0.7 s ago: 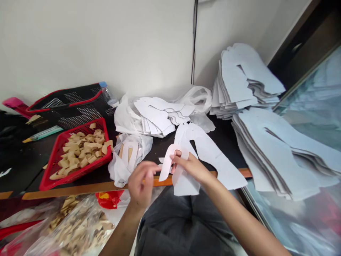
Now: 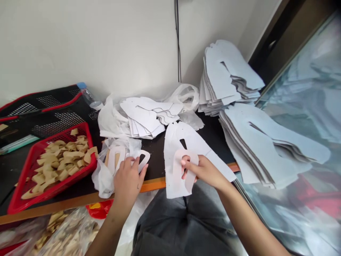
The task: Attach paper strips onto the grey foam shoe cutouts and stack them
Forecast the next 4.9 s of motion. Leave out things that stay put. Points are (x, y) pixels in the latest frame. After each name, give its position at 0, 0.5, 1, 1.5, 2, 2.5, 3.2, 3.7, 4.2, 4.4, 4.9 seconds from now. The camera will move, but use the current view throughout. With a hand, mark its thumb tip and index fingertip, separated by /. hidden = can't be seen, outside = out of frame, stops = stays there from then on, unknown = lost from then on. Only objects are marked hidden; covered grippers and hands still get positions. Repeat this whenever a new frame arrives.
white U-shaped paper strip: (184, 155) (187, 178) (181, 177) (181, 177) (181, 179) (181, 179) (181, 185) (189, 192) (185, 184) (180, 187) (170, 176)
white U-shaped paper strip: (143, 158) (138, 163) stops
tan U-shaped backing paper: hidden hidden hidden hidden hidden hidden hidden (182, 192) (174, 183) (170, 180) (162, 171)
left hand: (146, 163)/(141, 158) (178, 178)/(177, 180) (179, 175)/(178, 176) (179, 176)/(179, 176) (180, 178)/(179, 179) (179, 179)/(180, 179) (183, 188)/(180, 188) (178, 192)/(178, 194) (182, 183)/(181, 177) (176, 180)/(177, 178) (167, 173)/(165, 168)
right hand: (179, 161)/(183, 171) (182, 173)/(188, 179) (175, 185)/(179, 174) (177, 181)/(178, 174) (178, 183)/(178, 176) (179, 184)/(178, 175) (181, 187)/(182, 184) (198, 187)/(196, 190) (188, 191)/(186, 194) (187, 186)/(188, 190) (176, 175)/(177, 181)

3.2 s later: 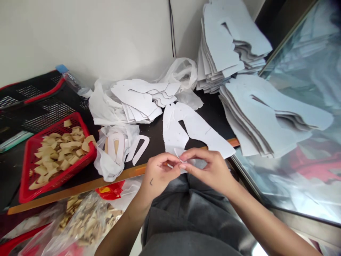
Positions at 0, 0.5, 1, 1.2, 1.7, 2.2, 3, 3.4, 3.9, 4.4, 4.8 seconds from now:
white U-shaped paper strip: (182, 161) (189, 166) (185, 159) (180, 161) (171, 153) (173, 154) (189, 141) (200, 145) (189, 148) (194, 140) (200, 117)
tan U-shaped backing paper: hidden (183, 169) (174, 162) (170, 159) (161, 152) (161, 147) (122, 148) (29, 148) hidden hidden hidden
left hand: (183, 165)/(181, 166) (179, 169)/(179, 171) (182, 161)/(181, 156) (176, 158)/(178, 157) (167, 153)/(164, 149) (156, 136)/(159, 145) (91, 143)/(99, 146) (36, 141)/(32, 137) (174, 164)/(165, 162) (189, 141)/(180, 136) (191, 121)/(176, 112)
right hand: (181, 164)/(182, 161) (198, 162)/(197, 166) (188, 168)/(187, 170) (187, 162)/(188, 166) (176, 153)/(177, 159) (180, 145)/(179, 153) (200, 138)/(198, 142) (208, 139)/(205, 143) (203, 142)/(200, 149) (217, 150)/(206, 144) (215, 116)/(206, 118)

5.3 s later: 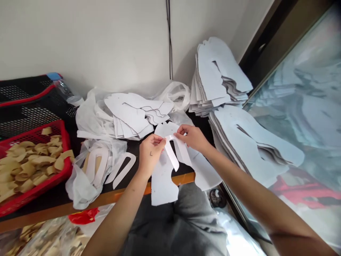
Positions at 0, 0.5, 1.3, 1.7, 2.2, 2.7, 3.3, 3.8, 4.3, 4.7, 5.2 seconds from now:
left hand: (167, 138)/(164, 141) (165, 139)/(164, 142) (165, 141)/(164, 144) (165, 140)/(164, 143) (165, 140)/(164, 143) (164, 139)/(163, 142) (165, 140)/(163, 142) (169, 160)/(171, 143) (169, 159)/(170, 143) (166, 159)/(173, 147) (166, 160)/(174, 150)
right hand: (175, 134)/(179, 137) (173, 136)/(176, 138) (174, 137)/(176, 139) (174, 137)/(176, 139) (169, 139)/(175, 139) (175, 160)/(178, 152) (182, 162)/(175, 162) (181, 165)/(176, 161) stops

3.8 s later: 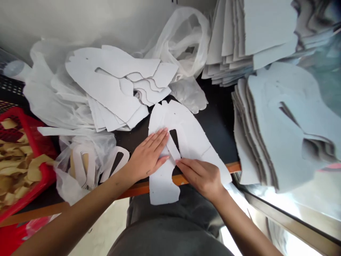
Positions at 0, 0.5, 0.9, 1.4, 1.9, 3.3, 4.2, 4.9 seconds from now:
white U-shaped paper strip: (172, 127) (172, 126) (173, 126) (173, 125) (174, 129) (180, 155) (177, 167) (173, 163)
left hand: (169, 156)/(171, 135) (169, 155)/(170, 134) (165, 155)/(174, 141) (165, 156)/(176, 144) (166, 156)/(172, 140) (177, 160)/(190, 153) (186, 153)/(184, 153) (170, 162)/(177, 141)
right hand: (184, 167)/(177, 163) (184, 166)/(177, 162) (183, 165)/(178, 162) (183, 165)/(177, 163) (181, 164)/(178, 162) (206, 169)/(200, 154) (188, 155)/(190, 156) (187, 155)/(193, 160)

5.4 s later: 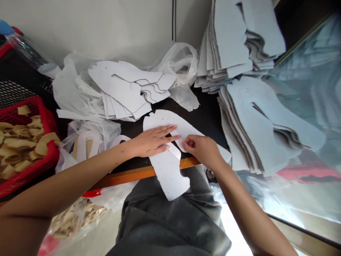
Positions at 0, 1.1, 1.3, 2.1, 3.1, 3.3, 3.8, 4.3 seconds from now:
grey foam shoe cutout: (182, 129) (182, 129) (178, 126) (182, 126) (255, 109) (257, 105) stops
grey foam shoe cutout: (124, 73) (124, 73) (124, 73) (124, 73) (124, 73) (124, 73) (127, 79) (136, 76)
white U-shaped paper strip: (176, 135) (182, 144) (182, 144) hidden hidden hidden hidden hidden
left hand: (168, 148)/(178, 136) (174, 168)/(189, 152) (188, 173)/(190, 151) (188, 143)/(177, 125) unknown
right hand: (184, 144)/(189, 149) (192, 142)/(195, 145) (191, 141)/(194, 145) (188, 132)/(196, 127) (265, 92)/(262, 87) (241, 110)/(243, 99) (147, 85)/(147, 81) (166, 27)/(160, 41)

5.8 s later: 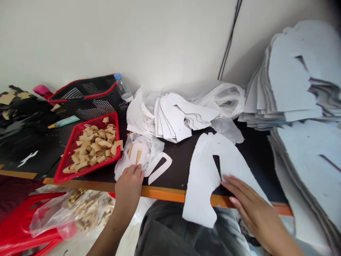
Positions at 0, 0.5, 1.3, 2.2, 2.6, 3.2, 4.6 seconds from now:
white U-shaped paper strip: (140, 150) (141, 152) (221, 176) (202, 176) (202, 178) (193, 177) (193, 175)
left hand: (141, 170)/(142, 167) (141, 169)/(141, 167) (195, 179)/(200, 173) (207, 184)/(199, 186) (205, 185)/(202, 185) (197, 189)/(195, 189) (189, 187)/(188, 189)
right hand: (231, 200)/(221, 184) (237, 208)/(227, 191) (224, 177)/(217, 184) (201, 188)/(203, 181) (203, 190)/(202, 181) (196, 189)/(191, 184) (212, 179)/(210, 182)

